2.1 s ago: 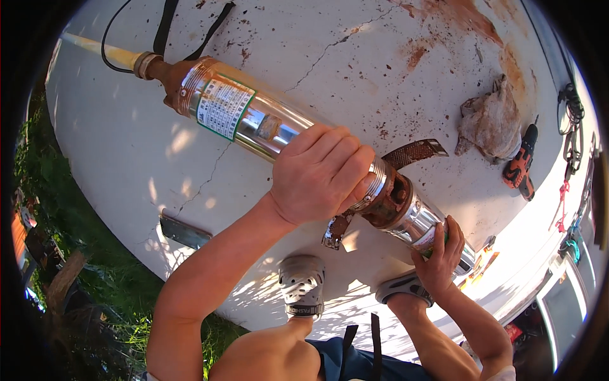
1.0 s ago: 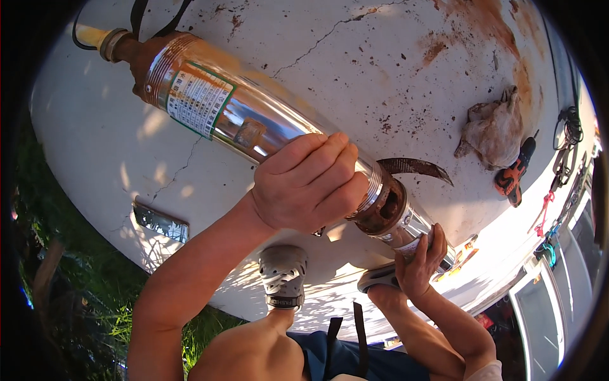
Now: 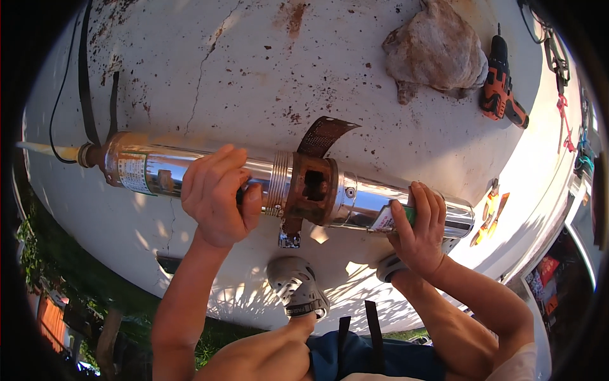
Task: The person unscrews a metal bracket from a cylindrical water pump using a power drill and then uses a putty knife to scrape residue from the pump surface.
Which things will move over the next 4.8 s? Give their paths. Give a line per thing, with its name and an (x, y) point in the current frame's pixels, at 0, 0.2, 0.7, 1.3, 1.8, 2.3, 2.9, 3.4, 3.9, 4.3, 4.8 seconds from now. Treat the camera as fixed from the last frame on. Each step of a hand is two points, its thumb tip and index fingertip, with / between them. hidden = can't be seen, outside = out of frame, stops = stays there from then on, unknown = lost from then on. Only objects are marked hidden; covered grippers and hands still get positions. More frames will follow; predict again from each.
cylindrical stainless steel water pump: (297, 188) (298, 185) (300, 184) (302, 186) (305, 183) (304, 183) (302, 184) (310, 186) stops
left hand: (260, 184)/(247, 173) (256, 177)/(242, 165) (250, 173)/(238, 161) (251, 170)/(237, 156) (245, 165)/(238, 146) (246, 151)/(238, 136) (225, 153)/(214, 131) (227, 166)/(218, 138) (221, 169)/(211, 137) (219, 164)/(209, 135) (237, 166)/(224, 139)
right hand: (397, 222)/(392, 201) (397, 222)/(390, 197) (397, 220)/(386, 196) (397, 217)/(387, 194) (382, 220)/(386, 188) (383, 219)/(385, 182) (383, 215)/(379, 189) (381, 220)/(382, 192) (384, 223)/(387, 195) (384, 222)/(389, 196) (391, 220)/(387, 194)

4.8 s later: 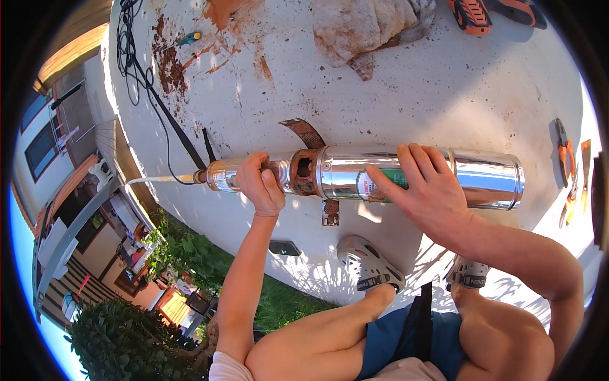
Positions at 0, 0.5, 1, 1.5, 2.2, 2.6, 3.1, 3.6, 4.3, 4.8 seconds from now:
cylindrical stainless steel water pump: (310, 172) (313, 174) (318, 168) (318, 163) (313, 169) (309, 173) stops
putty knife with orange handle: (585, 173) (585, 173) (585, 173) (585, 154) (479, 84) (334, 132) (334, 129) (326, 142) (334, 132) (307, 110)
left hand: (267, 169)/(264, 155) (271, 166)/(268, 153) (269, 161)/(267, 150) (270, 160)/(269, 150) (276, 159)/(271, 152) stops
right hand: (406, 192)/(376, 166) (410, 193)/(377, 161) (405, 189)/(376, 154) (580, 152)/(587, 137) (510, 113)/(505, 103) (362, 127)/(370, 118) (357, 124)/(362, 116) (345, 140)/(358, 131) (356, 128)/(361, 121) (336, 113)/(359, 117)

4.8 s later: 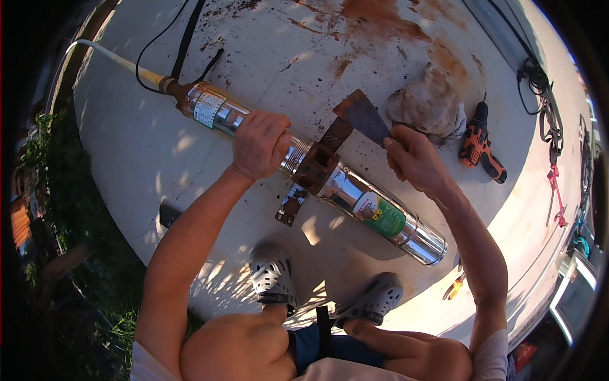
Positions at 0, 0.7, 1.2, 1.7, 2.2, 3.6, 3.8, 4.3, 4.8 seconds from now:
cylindrical stainless steel water pump: (310, 165) (306, 163) (305, 163) (306, 163) (297, 157) stops
putty knife with orange handle: (373, 126) (349, 174) (348, 177) (349, 146) (365, 178) (374, 164) (385, 113) (406, 107) (364, 171)
right hand: (383, 144)/(387, 157) (373, 185)/(388, 189) (358, 186)/(373, 200) (366, 160)/(354, 185) (368, 176)/(379, 212) (401, 160)/(388, 141) (403, 134)/(395, 112) (406, 132)/(406, 142) (368, 180)/(388, 196)

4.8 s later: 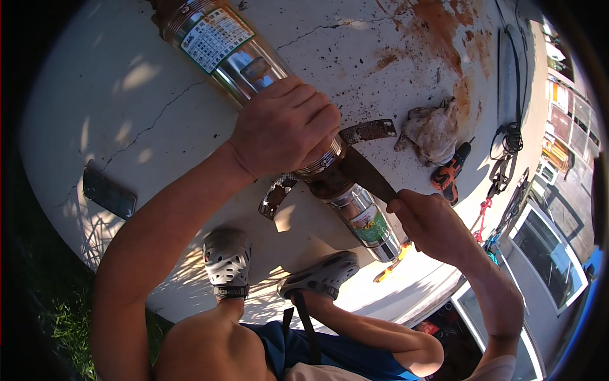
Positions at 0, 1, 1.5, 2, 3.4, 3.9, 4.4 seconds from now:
cylindrical stainless steel water pump: (318, 157) (319, 158) (319, 157) (316, 159) (336, 139) (337, 139) (340, 143)
putty knife with orange handle: (376, 184) (417, 156) (377, 182) (368, 191) (396, 164) (393, 165) (397, 184)
left hand: (330, 130)/(325, 118) (326, 132)/(327, 118) (328, 128)/(326, 114) (324, 128)/(325, 117) (370, 90)/(357, 83) (366, 91)/(359, 82) (368, 97)/(362, 83)
right hand: (394, 206)/(401, 222) (430, 186)/(440, 198) (391, 204)/(393, 231) (386, 219)/(395, 230) (427, 186)/(412, 169) (421, 187)/(408, 173) (420, 205)/(412, 201)

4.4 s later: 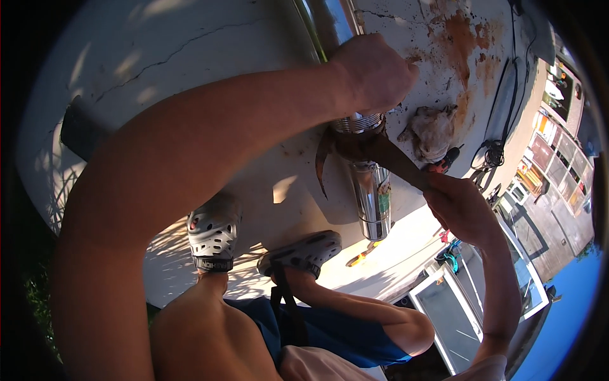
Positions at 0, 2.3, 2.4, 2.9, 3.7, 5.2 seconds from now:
putty knife with orange handle: (407, 170) (343, 184) (343, 183) (323, 200) (352, 181) (345, 167)
left hand: (395, 86)/(392, 72) (390, 84)/(387, 73) (390, 84)/(387, 73) (387, 86)/(384, 73) (389, 87)/(377, 74) (379, 87)/(374, 75)
right hand: (426, 192)/(418, 188) (332, 207)/(323, 184) (330, 206)/(321, 183) (309, 228)/(296, 215) (336, 200)/(318, 189) (319, 187)/(303, 187)

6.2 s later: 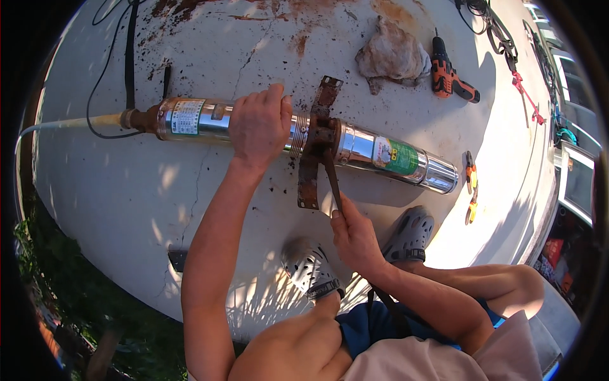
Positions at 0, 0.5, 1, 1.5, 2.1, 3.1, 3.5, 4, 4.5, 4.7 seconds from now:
putty knife with orange handle: (335, 186) (335, 198) (399, 143) (357, 118) (350, 115) (338, 123) (333, 118) (325, 131) (350, 106) (355, 125)
left hand: (288, 99)/(279, 98) (287, 101)/(281, 94) (282, 118)/(279, 107) (278, 114)/(274, 105) (279, 120)/(274, 110) (277, 123)/(273, 111) (275, 120)/(272, 110) stops
right hand: (333, 214)/(334, 189) (336, 226)/(327, 212) (419, 152)/(414, 153) (371, 121)/(383, 125) (364, 111)/(379, 112) (350, 122)/(365, 125) (345, 120)/(358, 114) (339, 128)/(350, 111) (360, 110)/(374, 109) (365, 133)/(373, 144)

